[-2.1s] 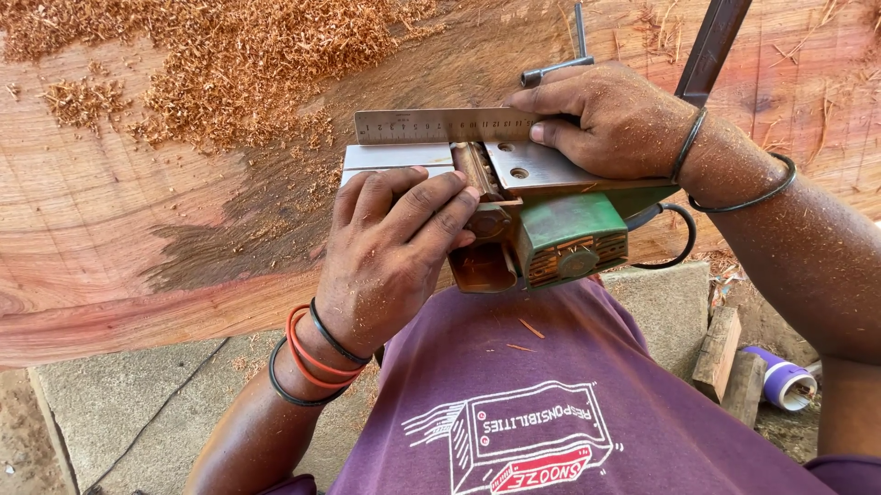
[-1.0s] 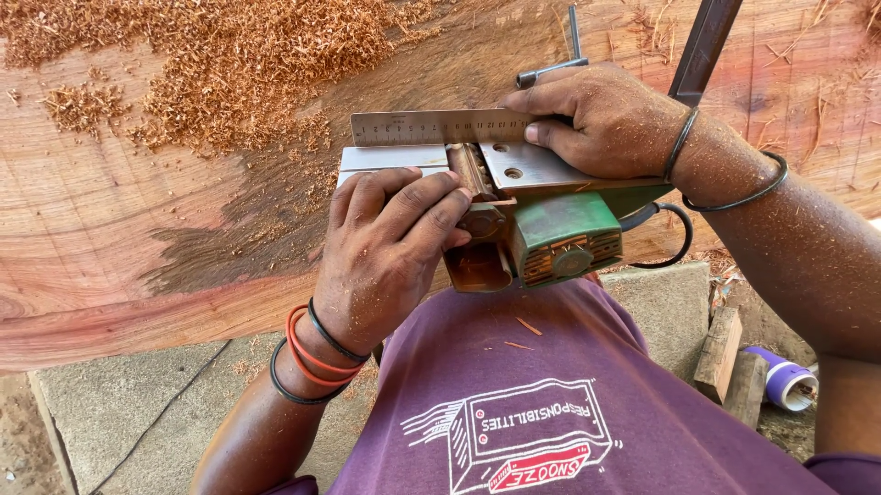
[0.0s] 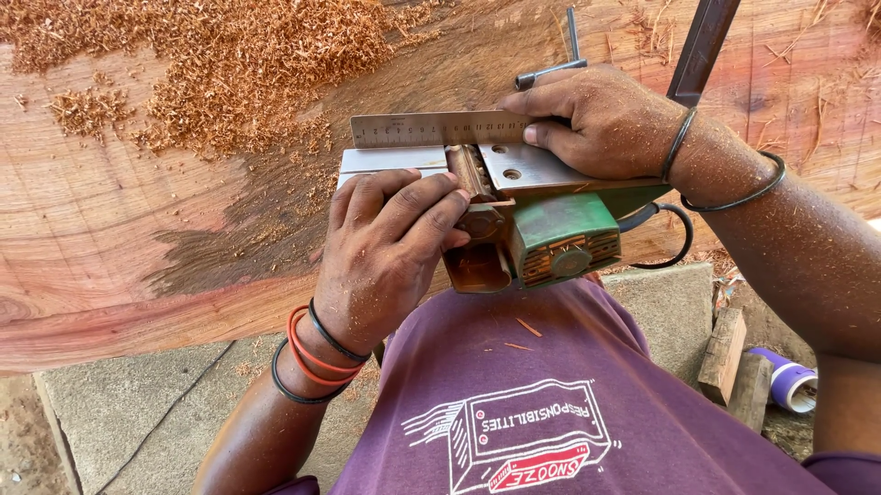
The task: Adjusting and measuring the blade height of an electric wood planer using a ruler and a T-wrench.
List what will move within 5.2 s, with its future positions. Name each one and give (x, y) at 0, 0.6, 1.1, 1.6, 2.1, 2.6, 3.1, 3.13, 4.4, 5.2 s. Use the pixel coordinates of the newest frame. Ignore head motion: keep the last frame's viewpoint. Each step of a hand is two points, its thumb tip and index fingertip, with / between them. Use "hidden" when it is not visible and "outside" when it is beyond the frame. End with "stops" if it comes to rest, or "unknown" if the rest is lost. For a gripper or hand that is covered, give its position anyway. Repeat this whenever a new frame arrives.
steel try square ruler with black handle: (509, 128) (510, 128) (510, 129) (510, 129) (512, 129) (511, 128) (514, 135) (515, 137) (523, 158) (521, 159)
left hand: (461, 237)/(463, 193) (462, 236)/(469, 208) (455, 236)/(469, 217) stops
right hand: (529, 134)/(504, 109) (530, 136)/(503, 110) (531, 136)/(500, 113) (530, 135)/(502, 113) (530, 137)/(503, 111) (529, 135)/(500, 109) (542, 145)/(513, 113) (543, 148)/(512, 116) (556, 169)/(516, 138) (554, 170)/(516, 137)

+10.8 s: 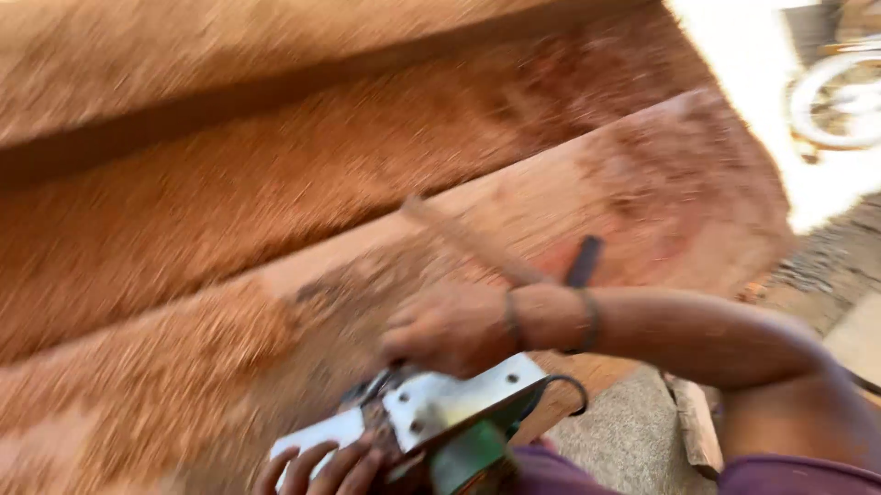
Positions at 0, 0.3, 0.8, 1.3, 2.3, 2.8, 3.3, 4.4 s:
metal T-wrench: (381, 378) (378, 385) (360, 406) (369, 406) (373, 406) (369, 405) stops
green electric wood planer: (420, 433) (414, 425) (392, 430) stops
left hand: (379, 465)/(370, 451) (380, 493)/(371, 448) outside/(369, 448) outside/(371, 449) outside/(371, 451) outside/(371, 450) outside/(360, 437) outside/(360, 396)
right hand: (413, 373)/(396, 366) (428, 374)/(387, 382) (435, 410)/(364, 408) (446, 404)/(383, 407) (425, 411)/(391, 392) (414, 402)/(382, 389) (404, 404)/(391, 389) (393, 403)/(387, 391)

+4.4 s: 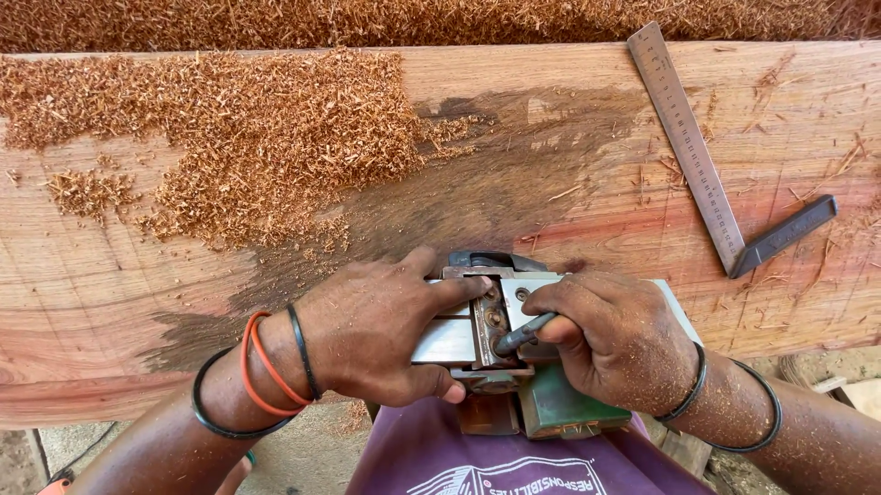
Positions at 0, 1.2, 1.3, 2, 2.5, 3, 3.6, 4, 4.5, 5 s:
metal T-wrench: (533, 329) (526, 328) (525, 327) (533, 266) (523, 274) (517, 277) stops
left hand: (452, 401)/(489, 286) (453, 397)/(486, 283) (452, 396)/(485, 286) (451, 396)/(473, 264) (450, 402)/(473, 275) (447, 402)/(468, 279) (458, 398)/(468, 283) stops
right hand: (540, 323)/(537, 306) (543, 321)/(535, 301) (542, 319)/(535, 299) (562, 278)/(536, 249) (565, 275)/(513, 271) (566, 273)/(509, 281) (539, 296)/(491, 246) (542, 293)/(503, 255) (544, 289)/(506, 255) (514, 274)/(509, 248)

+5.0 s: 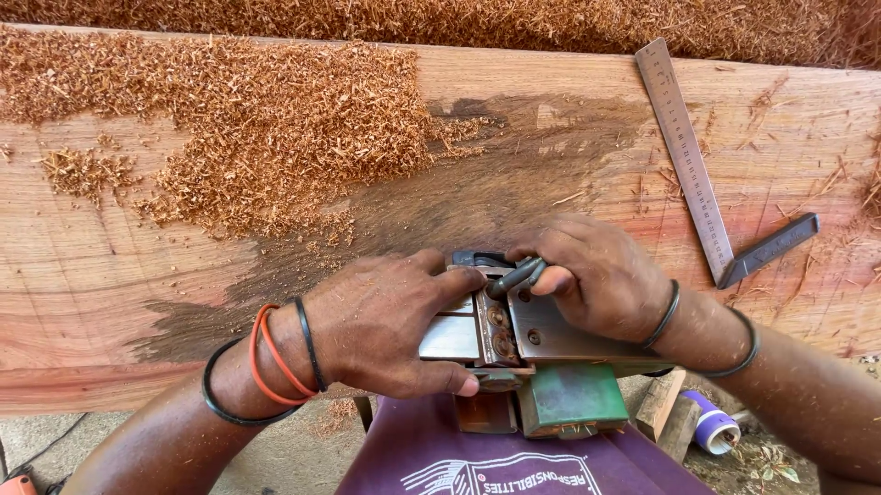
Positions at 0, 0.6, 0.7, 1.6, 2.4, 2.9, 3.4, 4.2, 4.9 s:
metal T-wrench: (523, 274) (526, 275) (525, 274) (520, 278) (518, 277) (516, 275) (517, 274) (535, 333) (529, 332)
right hand: (528, 275)/(519, 248) (558, 309)/(514, 279) (561, 308)/(514, 278) (549, 301)/(509, 285) (532, 290)/(504, 272) (519, 283)/(502, 266) (523, 275)/(506, 261) (581, 383)/(526, 339) (565, 375)/(511, 336)

